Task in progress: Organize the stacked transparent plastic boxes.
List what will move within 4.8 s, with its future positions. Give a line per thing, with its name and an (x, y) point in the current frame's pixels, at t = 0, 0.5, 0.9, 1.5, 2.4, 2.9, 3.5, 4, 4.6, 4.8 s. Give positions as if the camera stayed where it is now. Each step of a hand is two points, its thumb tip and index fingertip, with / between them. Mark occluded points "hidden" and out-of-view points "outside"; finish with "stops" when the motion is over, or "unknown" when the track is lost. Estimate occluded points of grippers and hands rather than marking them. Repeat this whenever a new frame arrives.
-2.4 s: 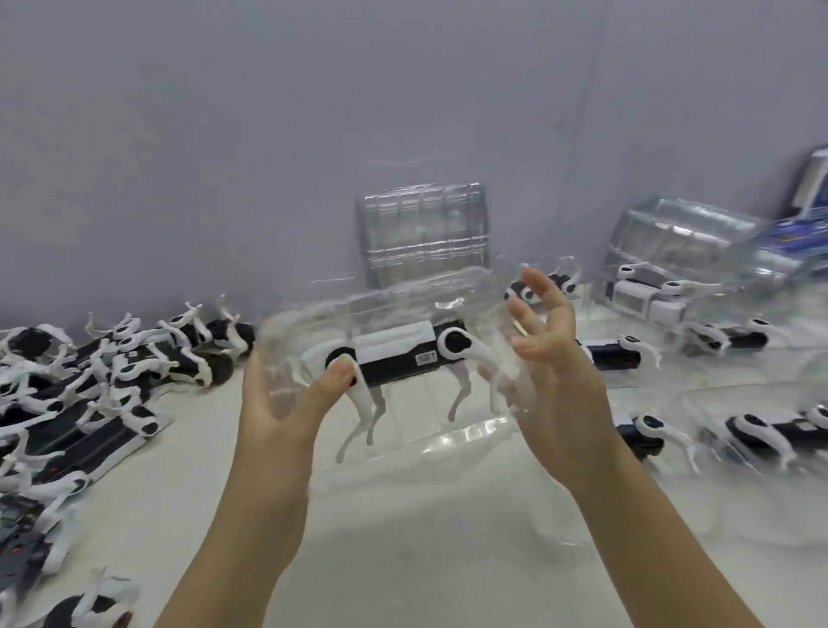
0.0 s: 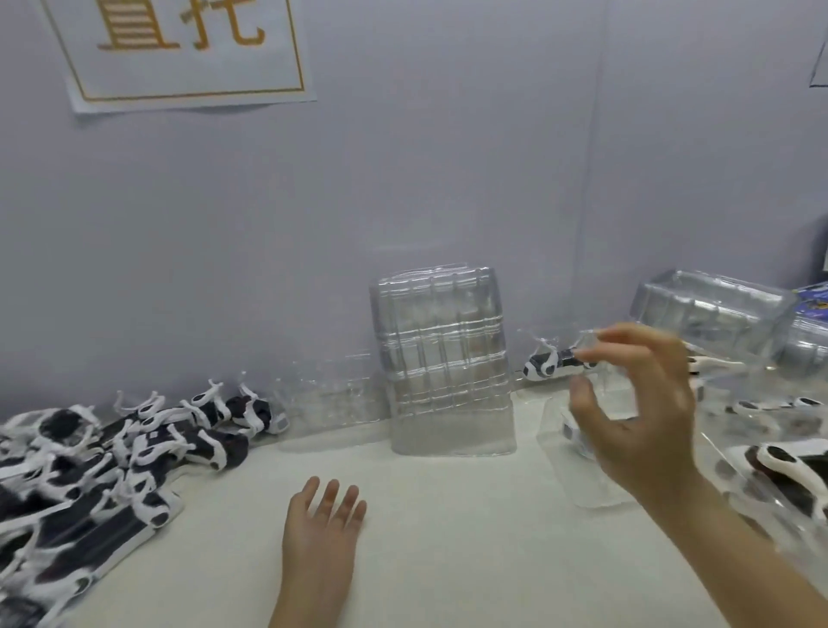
small stack of clear plastic trays: (436, 308) (436, 310) (446, 275) (419, 291) (365, 418) (339, 430) (347, 421) (344, 406) (340, 404) (328, 406)
left hand: (317, 483)/(326, 474) (327, 479)/(333, 478) (329, 482)/(333, 479) (400, 410)/(399, 376) (354, 416)/(358, 401) (341, 412)/(351, 397) (360, 420)/(356, 393) (373, 415)/(349, 407) (360, 412)/(351, 378) (349, 410)/(338, 382)
right hand: (578, 362)/(576, 346) (410, 284)/(440, 292) (438, 228)/(461, 238) (445, 314)/(470, 311) (385, 415)/(412, 367) (346, 474)/(388, 349) (359, 466)/(389, 347) (371, 470)/(412, 327) (355, 470)/(407, 331) (356, 460)/(399, 335)

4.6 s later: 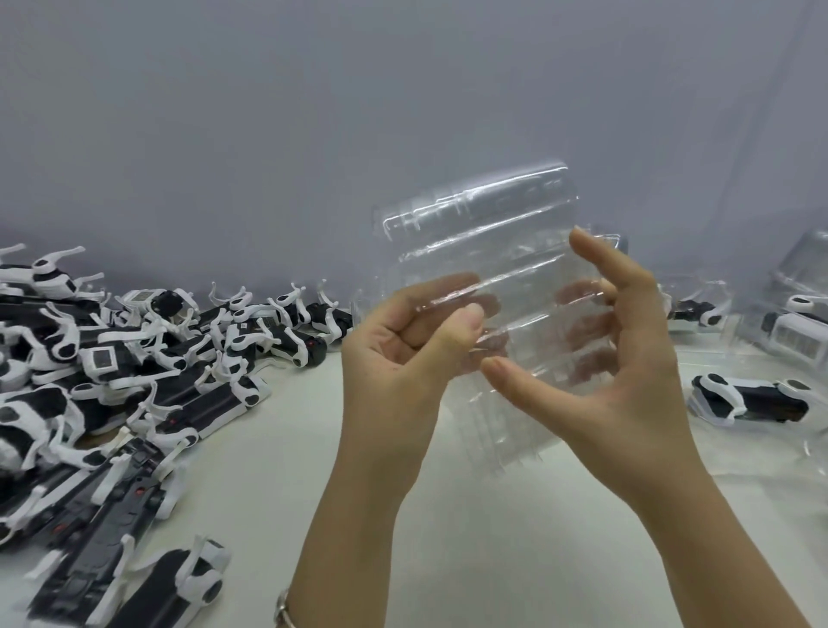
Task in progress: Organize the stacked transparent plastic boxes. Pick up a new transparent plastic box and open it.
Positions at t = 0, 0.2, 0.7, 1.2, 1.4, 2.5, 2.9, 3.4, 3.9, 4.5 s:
small stack of clear plastic trays: (479, 304) (464, 305) (290, 255) (339, 191) (496, 99) (554, 230) stops
clear plastic tray: (543, 317) (533, 318) (581, 313) (510, 474) (510, 474) (510, 474) (510, 474) (510, 474) (510, 474) (517, 499)
black and white robot dog: hidden hidden hidden hidden hidden (226, 341) (273, 312) (586, 312) (627, 347) (634, 368)
left hand: (493, 320)/(486, 280) (476, 317)/(470, 283) (260, 281)/(248, 261) (311, 226)/(300, 213) (455, 154)/(452, 150) (243, 368)/(241, 367) (250, 265)/(257, 268) (486, 409)/(485, 343) (449, 433)/(420, 393) (503, 557)/(444, 419)
right hand: (488, 381)/(571, 227) (491, 370)/(563, 230) (558, 369)/(608, 252) (507, 393)/(567, 226) (518, 184)/(645, 62) (504, 434)/(493, 376) (497, 533)/(484, 458) (543, 333)/(576, 296) (589, 371)/(605, 338) (607, 388)/(610, 357)

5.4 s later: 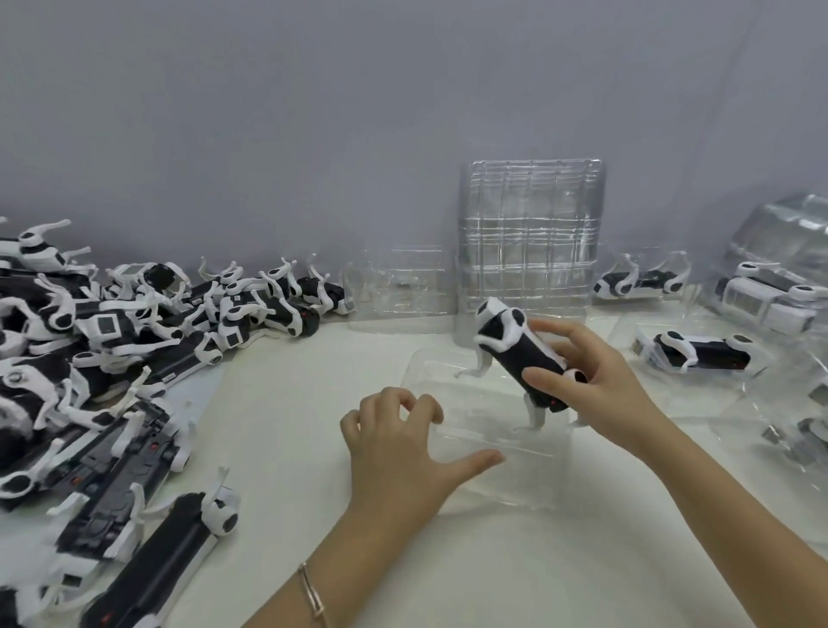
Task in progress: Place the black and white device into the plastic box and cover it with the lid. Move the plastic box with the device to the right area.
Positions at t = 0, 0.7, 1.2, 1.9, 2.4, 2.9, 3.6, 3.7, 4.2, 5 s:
clear plastic tray: (811, 402) (811, 402) (811, 402) (811, 402) (811, 402) (811, 402) (811, 402) (811, 402) (811, 402) outside
clear plastic tray: (489, 427) (496, 432) (500, 430) (482, 379) (464, 390) (458, 351) (475, 386) (480, 380) (487, 456) (706, 464)
black and white robot dog: (528, 359) (488, 397) (493, 409) (484, 363) (470, 370) (443, 365) (471, 372) (476, 369) (495, 431) (721, 436)
left hand: (498, 452)/(442, 423) (429, 417)/(435, 361) (446, 400)/(434, 357) (465, 355)/(414, 292) (442, 329)/(401, 260) (401, 317)/(388, 301) (435, 350)/(408, 307) (453, 351)/(394, 283) (510, 397)/(470, 363) (789, 518)/(695, 358)
right hand: (525, 369)/(529, 321) (503, 400)/(471, 374) (499, 384)/(493, 337) (520, 361)/(530, 315) (511, 359)/(492, 333) (533, 322)/(484, 392) (521, 367)/(510, 298) (519, 374)/(509, 302) (554, 354)/(575, 329) outside

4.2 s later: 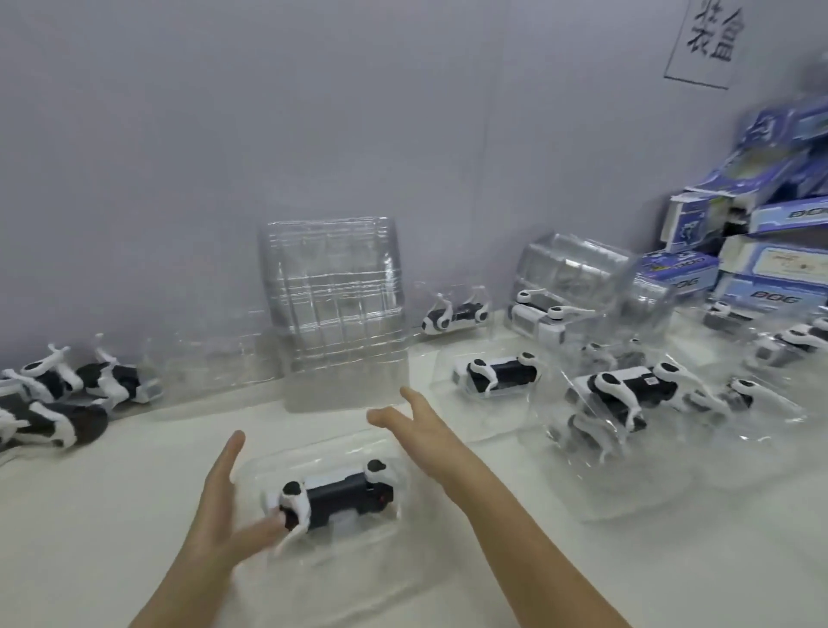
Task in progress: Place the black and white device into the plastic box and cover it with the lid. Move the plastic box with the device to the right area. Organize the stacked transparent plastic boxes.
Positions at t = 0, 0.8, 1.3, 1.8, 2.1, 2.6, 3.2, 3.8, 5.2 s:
black and white robot dog: (634, 386) (670, 378) (686, 375) hidden hidden hidden hidden hidden hidden
clear plastic tray: (627, 408) (669, 406) (682, 401) hidden hidden hidden hidden hidden hidden
small stack of clear plastic trays: (331, 259) (331, 259) (331, 259) (331, 259) (331, 259) (331, 269) (261, 229) (27, 427) (19, 488)
large stack of clear plastic trays: (336, 304) (336, 304) (336, 304) (336, 304) (336, 304) (337, 308) (325, 212) (136, 408) (148, 445)
clear plastic tray: (339, 524) (532, 469) (527, 454) stops
black and white robot dog: (336, 497) (533, 443) stops
left hand: (322, 468)/(293, 432) (563, 514)/(480, 387) (577, 535)/(443, 390) (41, 502)/outside (70, 506)/(38, 489) (62, 510)/(30, 496) (251, 448)/(203, 393) (152, 413)/(101, 390) (146, 452)/(98, 394)
right hand: (365, 409)/(392, 375) (779, 434)/(792, 415) (775, 423)/(794, 406) (552, 400)/(575, 381) (303, 248)/(314, 207) (334, 344)/(303, 247) (323, 284)/(431, 171) (156, 499)/(265, 330) (232, 430)/(272, 318)

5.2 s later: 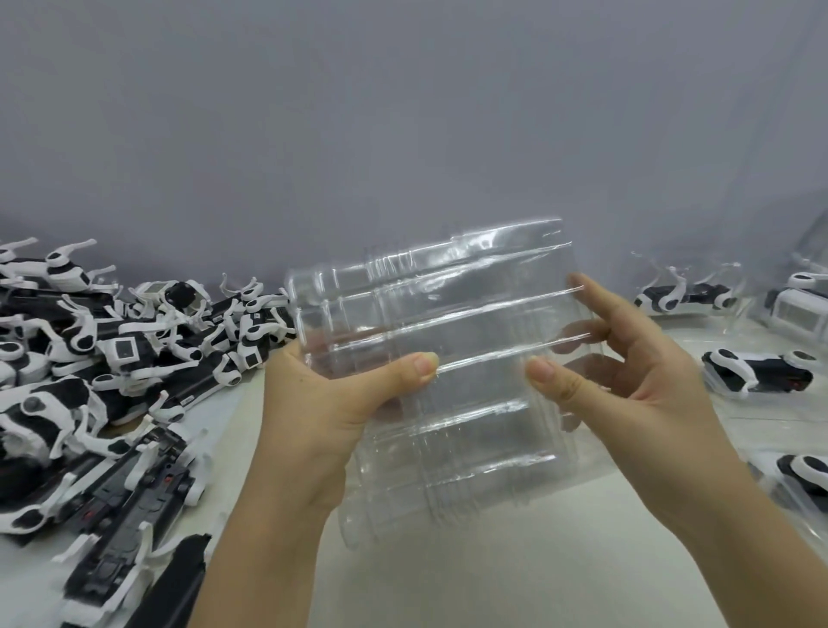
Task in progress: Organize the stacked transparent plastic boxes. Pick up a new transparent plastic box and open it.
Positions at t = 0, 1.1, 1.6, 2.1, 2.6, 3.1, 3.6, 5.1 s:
small stack of clear plastic trays: (369, 388) (228, 328) (347, 274) (563, 285) (565, 314) hidden hidden hidden
large stack of clear plastic trays: (440, 375) (327, 331) (383, 223) (581, 235) (566, 278) stops
clear plastic tray: (550, 356) (597, 293) (514, 475) stops
black and white robot dog: (303, 335) (303, 335) (303, 335) (303, 335) (303, 335) (294, 338) (351, 261) (615, 393)
left hand: (449, 382)/(391, 320) (284, 302)/(254, 272) (368, 196)/(347, 195) (571, 258)/(512, 275) (487, 336)/(465, 333) (322, 352)/(304, 325) (300, 223)/(328, 245) (421, 371)/(409, 342)
right hand: (541, 381)/(562, 269) (666, 328)/(679, 221) (545, 368)/(626, 211) (600, 264)/(677, 162) (590, 298)/(644, 189) (576, 371)/(651, 263) (553, 325)/(518, 319) (601, 400)/(591, 367)

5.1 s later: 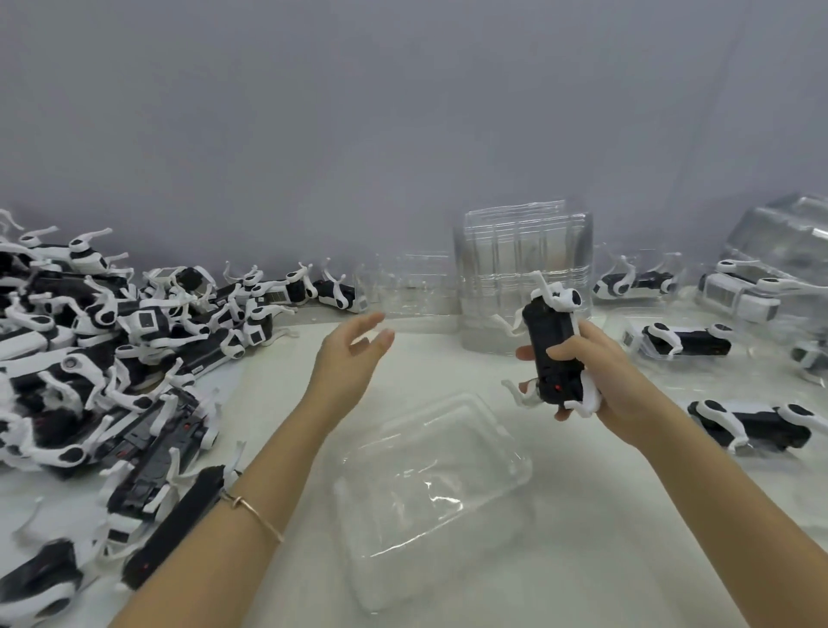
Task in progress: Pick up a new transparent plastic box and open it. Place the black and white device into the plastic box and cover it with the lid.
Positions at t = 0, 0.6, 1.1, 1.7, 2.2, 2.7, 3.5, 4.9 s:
clear plastic tray: (433, 499) (482, 499) (469, 446) (462, 439) (460, 440) (463, 390) (478, 375) (483, 405)
black and white robot dog: (556, 350) (470, 366) (468, 392) (449, 411) (458, 418) (462, 375) (459, 379) (489, 386)
left hand: (400, 334)/(391, 311) (427, 495)/(385, 393) (423, 444)/(406, 404) (420, 437)/(403, 405) (421, 377)/(381, 366) (435, 364)/(407, 300) (412, 348)/(424, 302) (443, 377)/(420, 324)
right hand: (543, 353)/(537, 329) (471, 381)/(473, 331) (464, 400)/(450, 370) (445, 416)/(435, 388) (499, 383)/(524, 366) (501, 367)/(512, 301) (518, 357)/(457, 408) (515, 388)/(514, 332)

